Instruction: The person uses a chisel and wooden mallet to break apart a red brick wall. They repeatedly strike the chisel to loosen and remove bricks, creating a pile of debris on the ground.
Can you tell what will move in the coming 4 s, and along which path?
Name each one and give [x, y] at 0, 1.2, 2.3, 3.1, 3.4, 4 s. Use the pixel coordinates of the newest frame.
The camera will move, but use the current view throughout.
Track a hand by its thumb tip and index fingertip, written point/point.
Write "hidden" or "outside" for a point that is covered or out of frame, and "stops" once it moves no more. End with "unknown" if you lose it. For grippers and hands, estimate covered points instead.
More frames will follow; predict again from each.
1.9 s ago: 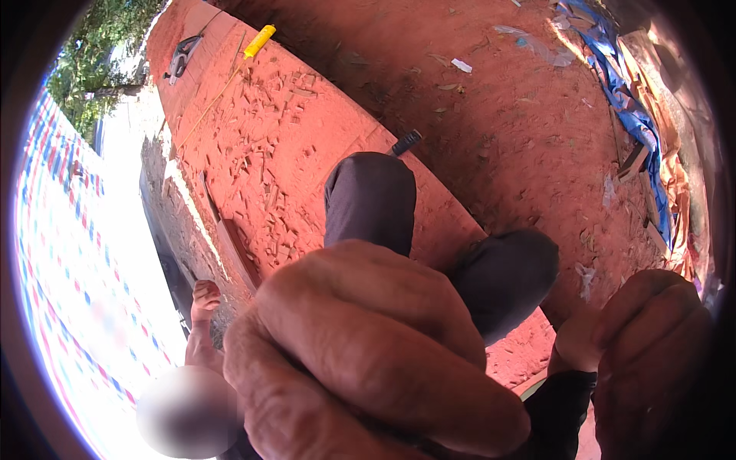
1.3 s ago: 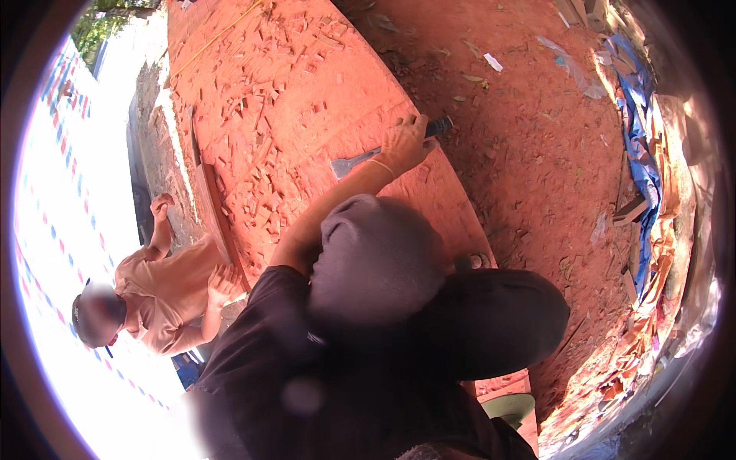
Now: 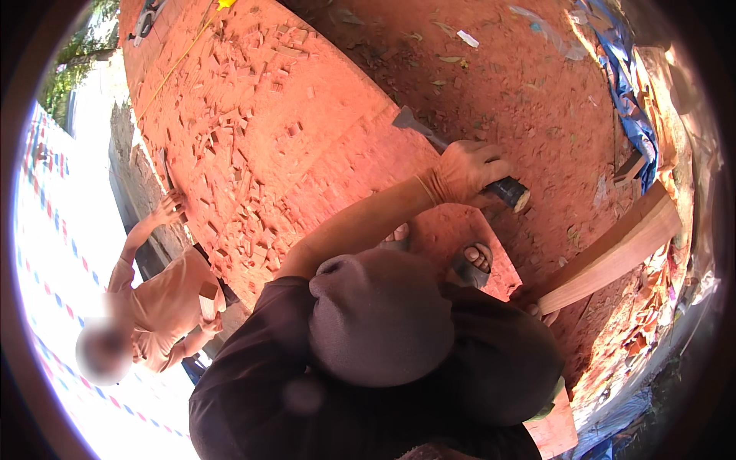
steel chisel with black handle: [453, 155] [458, 152] [454, 150] [455, 136] [452, 141] [446, 147]
long wooden mallet club: [601, 260] [602, 264] [626, 301] [619, 269] [543, 188] [631, 302]
left hand: [497, 192]/[506, 171] [502, 177]/[516, 163] [492, 178]/[501, 167] [496, 156]/[502, 144] [491, 164]/[497, 153] [481, 171]/[489, 157]
right hand: [535, 301]/[548, 280] [549, 289]/[557, 274] [605, 284]/[610, 273] [582, 259]/[592, 251] [512, 232]/[521, 224] [606, 283]/[608, 273]

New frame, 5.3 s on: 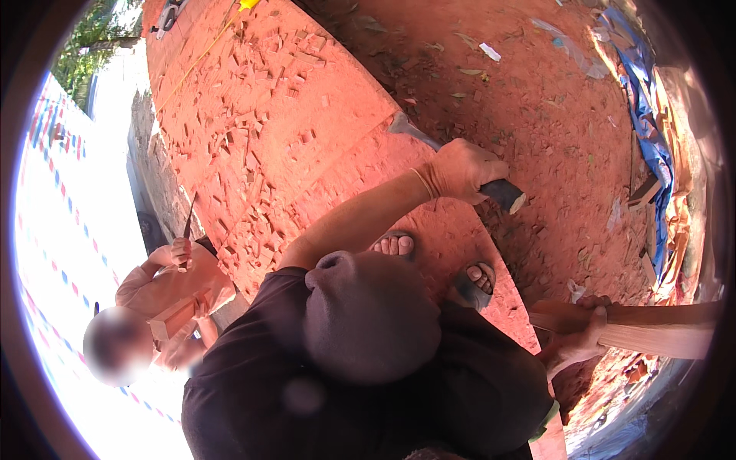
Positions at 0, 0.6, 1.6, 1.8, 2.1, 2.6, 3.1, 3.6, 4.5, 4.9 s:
steel chisel with black handle: [453, 159] [447, 166] [454, 148] [452, 165] [448, 142] [447, 146] [447, 148] [433, 158] [431, 160] [424, 162]
long wooden mallet club: [627, 327] [628, 336] [603, 255] [625, 299] [639, 322] [543, 187] [531, 187] [642, 314] [512, 201] [590, 244]
left hand: [487, 193]/[493, 179] [481, 199]/[488, 190] [487, 174]/[493, 164] [482, 190]/[489, 181] [487, 167]/[492, 154] [486, 171]/[493, 157] [480, 175]/[486, 164] [468, 185]/[475, 172] [460, 197]/[468, 184] [455, 197]/[459, 186]
right hand: [601, 309]/[603, 300] [611, 319]/[613, 305] [542, 277]/[549, 272] [576, 293]/[580, 290] [601, 312]/[609, 305] [515, 242]/[524, 235] [532, 245]/[546, 238] [603, 303]/[613, 293] [494, 260]/[507, 253] [535, 274]/[547, 269]

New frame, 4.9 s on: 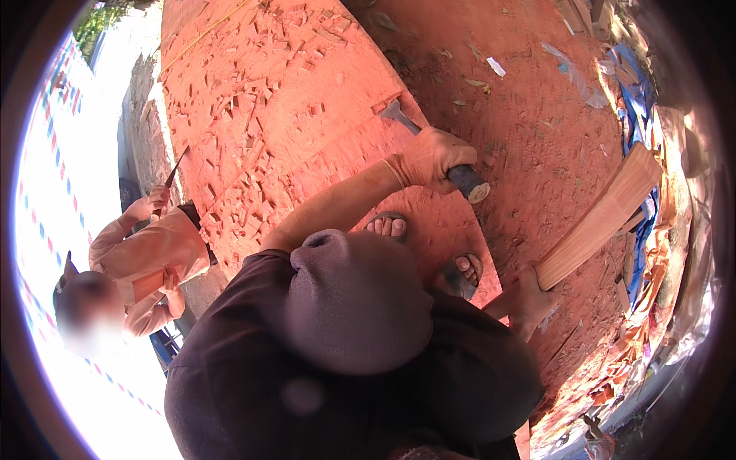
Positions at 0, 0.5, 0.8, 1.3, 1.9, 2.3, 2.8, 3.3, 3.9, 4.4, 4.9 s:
steel chisel with black handle: [431, 146] [422, 154] [429, 140] [433, 136] [432, 141] [429, 140] [425, 136] [426, 138] [426, 136] [408, 161] [418, 152]
long wooden mallet club: [578, 244] [625, 323] [599, 242] [610, 254] [514, 194] [646, 308] [542, 200] [515, 193] [570, 199] [526, 208] [617, 251]
left hand: [456, 184]/[462, 173] [450, 186]/[452, 173] [458, 174]/[463, 159] [464, 169]/[467, 157] [464, 176]/[463, 163] [461, 172]/[466, 157] [461, 162]/[462, 151] [461, 158]/[462, 147] [457, 160]/[458, 149] [434, 202]/[438, 191] [450, 176]/[450, 166]
right hand: [524, 267]/[536, 265] [600, 307]/[610, 294] [527, 258]/[544, 246] [542, 254]/[553, 247] [511, 251]/[523, 247] [620, 296]/[630, 287] [511, 247]/[525, 241] [496, 249]/[505, 244] [524, 248]/[535, 240] [495, 262]/[505, 258] [556, 275]/[566, 268]

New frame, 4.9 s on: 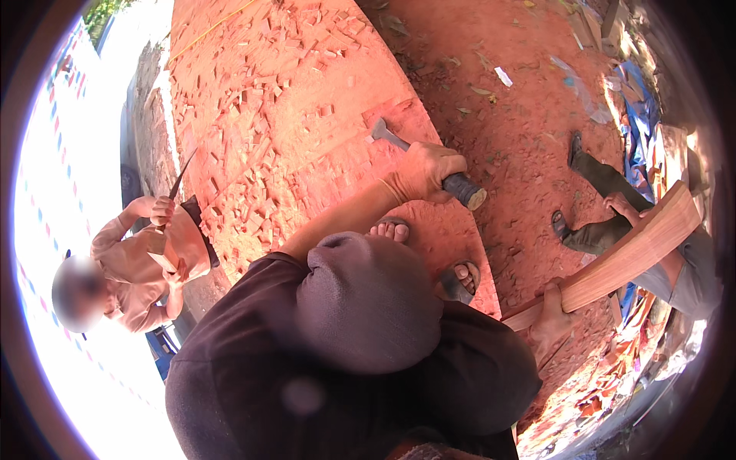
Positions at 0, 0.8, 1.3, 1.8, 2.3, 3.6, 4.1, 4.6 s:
steel chisel with black handle: [424, 160] [431, 152] [431, 144] [429, 145] [416, 168] [421, 153] [419, 144] [407, 157]
long wooden mallet club: [612, 267] [637, 314] [633, 299] [628, 293] [568, 242] [497, 192] [500, 189] [596, 239]
left hand: [454, 186]/[456, 176] [463, 178]/[465, 168] [465, 163]/[462, 154] [460, 170]/[460, 160] [445, 201]/[449, 191] [456, 173]/[458, 163] [455, 163]/[456, 151] [440, 175]/[441, 164]
right hand: [552, 287]/[562, 281] [628, 291]/[630, 279] [613, 275]/[611, 264] [608, 273]/[606, 262] [518, 274]/[524, 271] [493, 241]/[506, 235] [482, 237]/[493, 236] [548, 260]/[555, 254]

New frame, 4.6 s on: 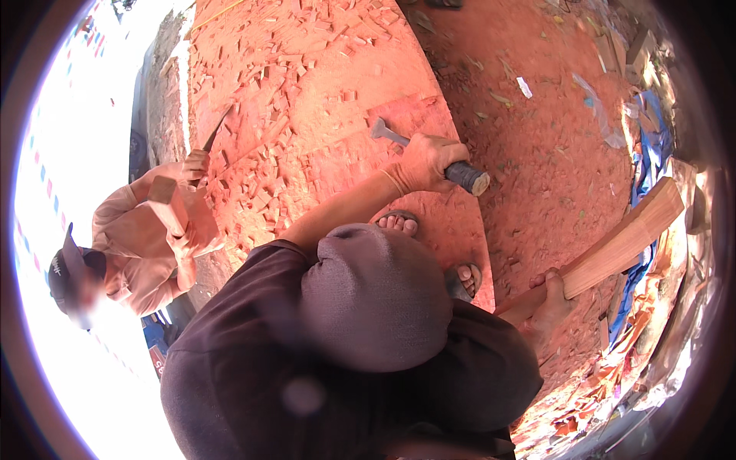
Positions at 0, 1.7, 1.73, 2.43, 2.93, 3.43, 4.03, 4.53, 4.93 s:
steel chisel with black handle: [427, 153] [423, 143] [422, 144] [426, 144] [423, 143] [420, 141] [413, 138] [409, 130] [399, 156]
long wooden mallet club: [598, 260] [647, 291] [653, 295] [616, 264] [592, 235] [585, 246] [493, 168] [486, 154] [575, 216]
left hand: [457, 176]/[459, 164] [458, 163]/[459, 152] [457, 162]/[457, 152] [462, 158]/[461, 148] [458, 160]/[458, 151] [457, 151]/[456, 141] [451, 155]/[449, 146] [444, 142]/[442, 132] [432, 173]/[432, 166]
right hand: [550, 274]/[557, 269] [615, 274]/[616, 265] [627, 278]/[627, 268] [584, 251]/[596, 245] [541, 259]/[548, 257] [533, 245]/[544, 232] [495, 219]/[506, 212] [496, 206]/[506, 198] [525, 244]/[534, 243]

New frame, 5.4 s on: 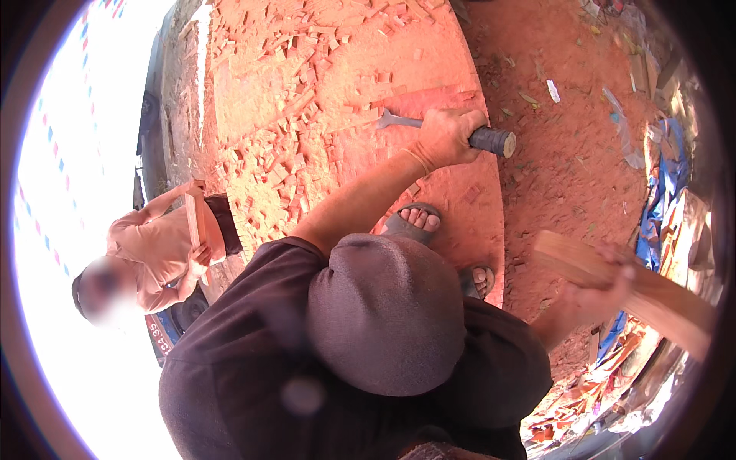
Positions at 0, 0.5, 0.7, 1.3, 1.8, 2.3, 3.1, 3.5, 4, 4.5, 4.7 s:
steel chisel with black handle: [443, 129] [436, 132] [429, 137] [428, 120] [426, 123] [426, 123] [431, 101] [426, 114] [419, 121] [420, 126] [424, 116]
long wooden mallet club: [630, 287] [645, 287] [507, 180] [564, 165] [607, 218] [627, 246] [633, 263] [508, 156] [607, 235] [585, 249] [592, 250]
left hand: [477, 139]/[477, 130] [472, 147]/[472, 135] [463, 153]/[463, 144] [464, 130]/[461, 122] [464, 133]/[463, 123] [462, 131]/[461, 123] [469, 100]/[468, 95] [468, 119]/[466, 111] [460, 143]/[468, 141] [461, 139]/[460, 131] [462, 122]/[463, 114]
right hand: [609, 242]/[608, 240] [639, 257]/[647, 247] [491, 226]/[503, 221] [519, 215]/[532, 203] [558, 209]/[567, 203] [591, 208]/[598, 205] [609, 259]/[609, 251] [516, 199]/[526, 195] [572, 239]/[568, 240] [547, 265]/[546, 266] [557, 267]/[556, 264]

